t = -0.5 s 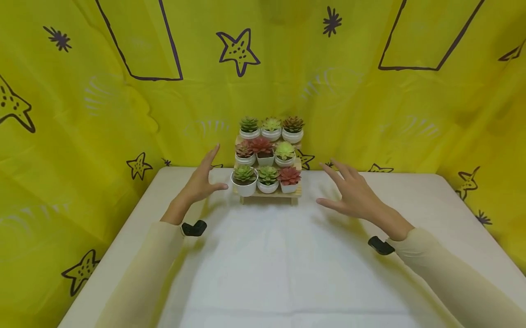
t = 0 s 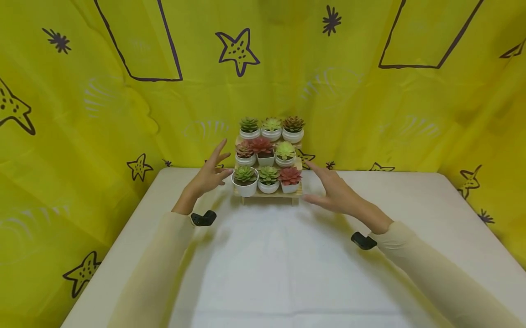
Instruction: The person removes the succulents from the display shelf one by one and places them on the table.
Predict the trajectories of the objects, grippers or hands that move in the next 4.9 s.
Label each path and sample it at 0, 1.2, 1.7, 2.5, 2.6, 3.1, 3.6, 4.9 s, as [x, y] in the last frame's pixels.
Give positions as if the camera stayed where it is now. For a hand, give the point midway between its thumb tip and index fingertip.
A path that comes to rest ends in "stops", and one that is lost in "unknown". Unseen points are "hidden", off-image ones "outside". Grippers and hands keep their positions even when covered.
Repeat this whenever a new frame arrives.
red succulent in square white pot: [290, 179] [290, 180] [290, 180] [290, 181] [289, 181] [293, 179] [307, 170] [320, 166]
left hand: [232, 155] [242, 155] stops
right hand: [308, 179] [297, 181] [296, 181] [296, 181] [297, 181] [300, 180] [314, 173] [326, 168]

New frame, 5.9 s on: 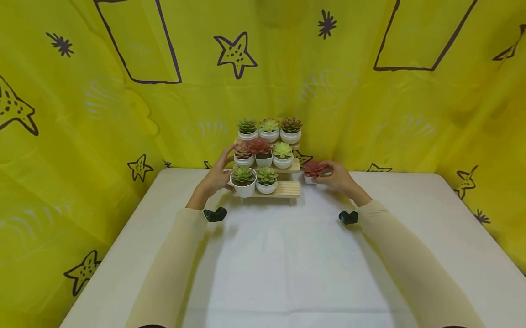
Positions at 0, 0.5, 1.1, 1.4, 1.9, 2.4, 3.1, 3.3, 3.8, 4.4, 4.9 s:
right hand: [319, 174] [320, 174] [320, 174] [320, 174] [323, 173] [331, 170] [319, 174] [307, 176] [281, 182] [276, 181] [273, 182]

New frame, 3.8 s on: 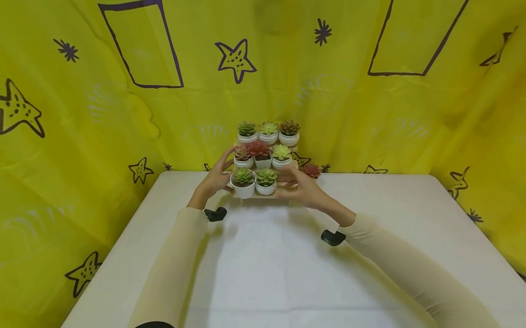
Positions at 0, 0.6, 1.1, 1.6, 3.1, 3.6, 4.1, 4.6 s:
green succulent in small ribbed white pot: [265, 182] [265, 182] [265, 182] [265, 182] [279, 182] [296, 180] [318, 171] [331, 169]
right hand: [280, 183] [275, 183] [272, 183] [272, 183] [285, 183] [302, 180] [325, 172] [338, 168]

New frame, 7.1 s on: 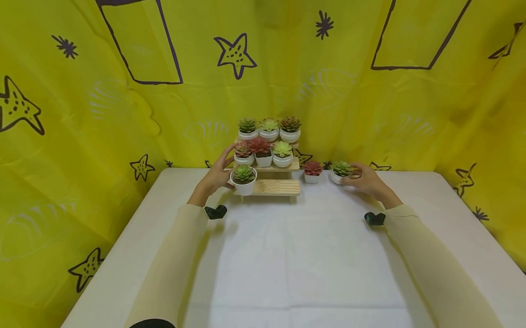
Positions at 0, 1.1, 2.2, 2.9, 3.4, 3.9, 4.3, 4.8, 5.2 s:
right hand: [348, 173] [348, 173] [329, 161] [288, 165] [261, 175] [251, 177] stops

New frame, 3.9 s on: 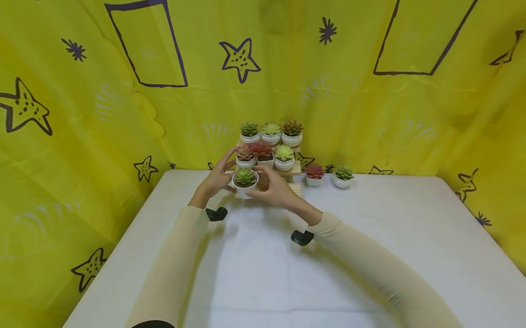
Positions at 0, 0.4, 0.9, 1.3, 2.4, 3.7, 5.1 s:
green succulent in wide round white pot: [245, 182] [246, 183] [245, 182] [246, 183] [252, 183] [325, 179] [373, 173]
right hand: [253, 180] [252, 179] [252, 180] [251, 180] [259, 181] [333, 178] [382, 168]

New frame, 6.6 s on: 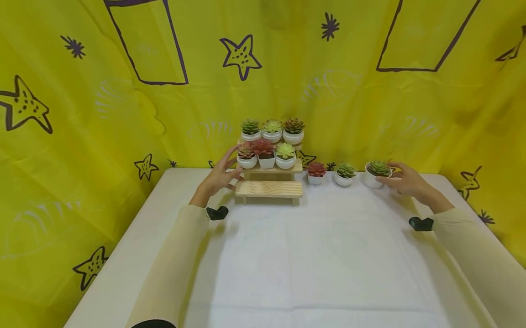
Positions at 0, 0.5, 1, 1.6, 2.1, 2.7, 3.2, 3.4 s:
right hand: [387, 170] [385, 167] [369, 159] [336, 154] [310, 154] [296, 157] stops

